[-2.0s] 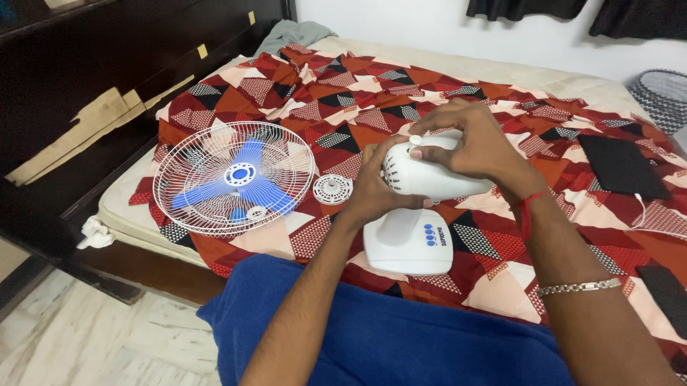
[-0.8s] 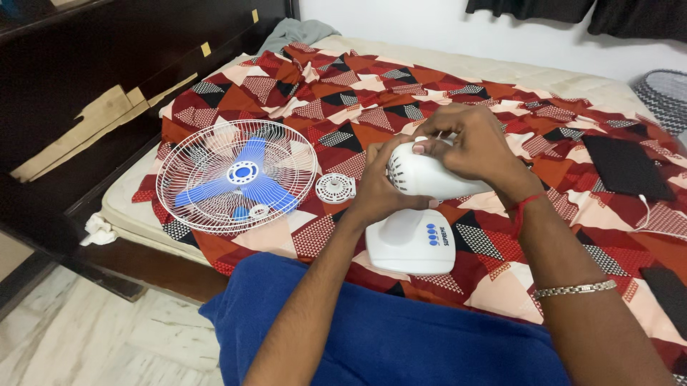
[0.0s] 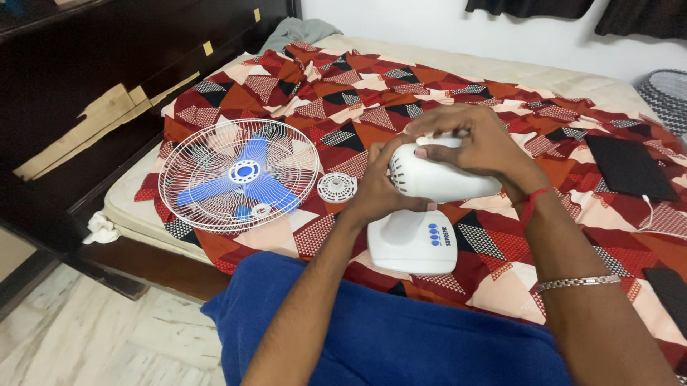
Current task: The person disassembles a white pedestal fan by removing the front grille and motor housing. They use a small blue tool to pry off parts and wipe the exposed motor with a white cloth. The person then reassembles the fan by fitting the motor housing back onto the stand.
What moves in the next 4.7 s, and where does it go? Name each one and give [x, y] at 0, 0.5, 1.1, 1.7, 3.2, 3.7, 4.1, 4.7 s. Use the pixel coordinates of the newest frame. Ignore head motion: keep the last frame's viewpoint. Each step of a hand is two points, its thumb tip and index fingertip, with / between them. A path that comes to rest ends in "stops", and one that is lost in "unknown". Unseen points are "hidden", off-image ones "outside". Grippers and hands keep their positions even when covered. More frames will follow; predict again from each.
right hand: [418, 158]/[411, 133] [426, 153]/[414, 133] [425, 149]/[416, 133] [421, 151]/[418, 136] [416, 150]/[421, 112] [415, 146]/[427, 115] [407, 142]/[427, 128] [412, 149]/[425, 104]

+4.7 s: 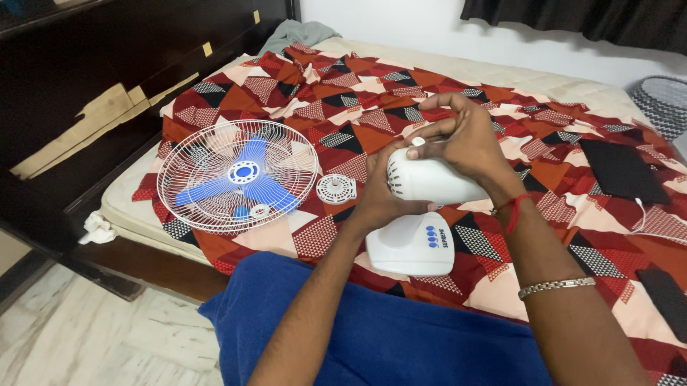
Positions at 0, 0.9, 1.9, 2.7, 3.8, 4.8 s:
left hand: [434, 210]/[403, 139] [426, 193]/[406, 148] [432, 197]/[411, 149] [432, 197]/[410, 149] [432, 198]/[408, 150] [433, 197]/[413, 152]
right hand: [411, 153]/[424, 109] [417, 144]/[429, 115] [413, 160]/[414, 148] [416, 143]/[416, 135] [406, 153]/[418, 155] [409, 153]/[419, 153]

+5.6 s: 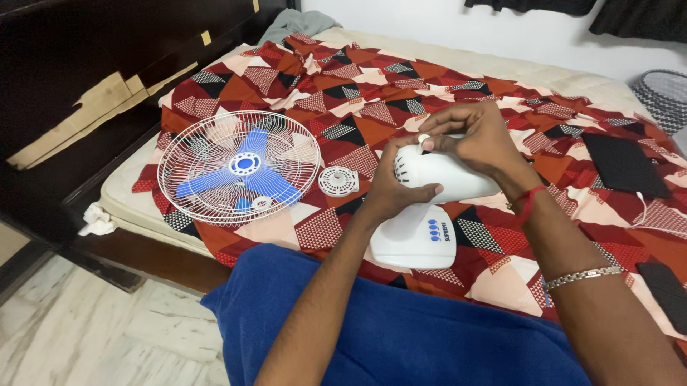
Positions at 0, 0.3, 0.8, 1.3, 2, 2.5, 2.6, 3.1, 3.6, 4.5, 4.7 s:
right hand: [427, 146]/[424, 128] [427, 149]/[417, 109] [423, 146]/[433, 126] [419, 161]/[421, 119] [424, 144]/[449, 122] [430, 149]/[427, 92] [428, 146]/[430, 91] [415, 157]/[425, 111] [417, 151]/[420, 121] [425, 147]/[422, 135] [420, 143]/[435, 144]

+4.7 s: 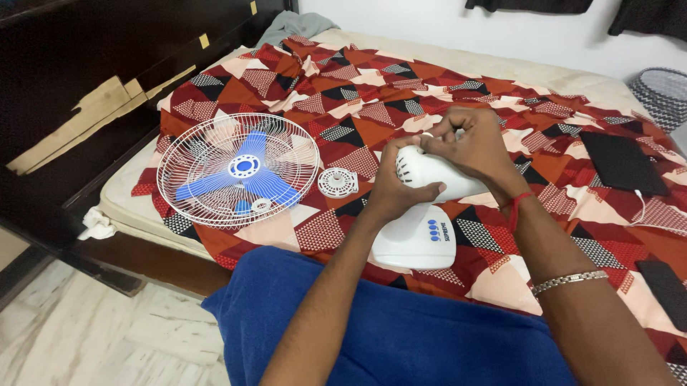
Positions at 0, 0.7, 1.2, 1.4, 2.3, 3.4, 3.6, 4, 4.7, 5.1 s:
left hand: [443, 190]/[417, 141] [443, 190]/[417, 143] [443, 190]/[418, 142] [442, 190]/[418, 141] [443, 187]/[419, 140] [450, 193]/[416, 138] [447, 193]/[415, 136] [448, 193]/[414, 133] [450, 192]/[405, 125] [449, 193]/[405, 124]
right hand: [418, 143]/[433, 144] [422, 148]/[430, 133] [421, 144]/[446, 145] [428, 145]/[426, 130] [422, 145]/[429, 126] [427, 145]/[437, 137] [431, 141]/[431, 130] [430, 142]/[428, 133] [426, 138]/[433, 88] [424, 148]/[422, 89]

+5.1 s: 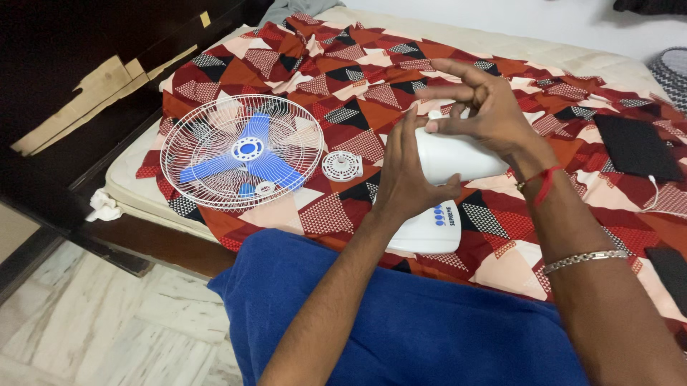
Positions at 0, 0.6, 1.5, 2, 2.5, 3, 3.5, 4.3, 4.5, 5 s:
small white oscillation knob: [435, 115] [432, 117] [435, 116] [434, 118] [433, 116] [434, 121] [436, 118] [438, 115] [458, 100] [551, 116]
white plastic motor housing: [454, 153] [454, 153] [454, 153] [454, 153] [454, 152] [455, 156] [458, 155] [455, 155] [457, 148] [467, 143]
left hand: [458, 178]/[414, 105] [456, 178]/[419, 112] [459, 178]/[408, 105] [459, 178]/[406, 106] [459, 178]/[407, 104] [460, 181]/[410, 105] [461, 179]/[411, 106] [459, 180]/[412, 106] [460, 181]/[413, 107] [458, 178]/[440, 127]
right hand: [432, 130]/[433, 67] [433, 126]/[434, 66] [432, 129]/[434, 74] [430, 129]/[427, 77] [432, 126]/[433, 74] [439, 125]/[436, 77] [437, 130]/[436, 79] [440, 128]/[439, 106] [464, 101]/[475, 80] [562, 127]/[575, 113]

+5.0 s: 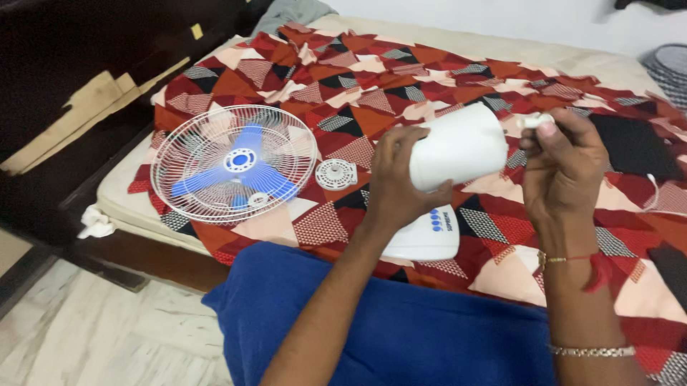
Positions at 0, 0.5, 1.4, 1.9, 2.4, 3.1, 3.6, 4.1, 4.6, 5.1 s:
small white oscillation knob: [534, 121] [554, 211] [438, 144] [357, 135] [344, 169] [326, 216] stops
white plastic motor housing: [453, 148] [445, 143] [447, 153] [431, 155] [426, 151] [425, 154] [443, 148] [431, 151] [380, 160] [310, 148]
white fan stand with motor: [421, 231] [423, 223] [432, 224] [412, 215] [411, 209] [416, 213] [417, 219] [414, 212] [414, 209] [415, 202]
left hand: [446, 183]/[426, 133] [437, 178]/[416, 131] [431, 153]/[426, 138] [352, 144]/[351, 137] [307, 210]/[298, 207] [408, 210]/[358, 160] [443, 185]/[399, 121] [427, 186]/[385, 123] [373, 199]/[333, 132] [273, 191]/[277, 158]
right hand: [547, 129]/[559, 116] [565, 214]/[567, 207] [434, 145]/[440, 135] [437, 125]/[430, 121] [442, 121]/[433, 121] [437, 124]/[429, 121] [518, 121]/[513, 111] [499, 129]/[490, 133] stops

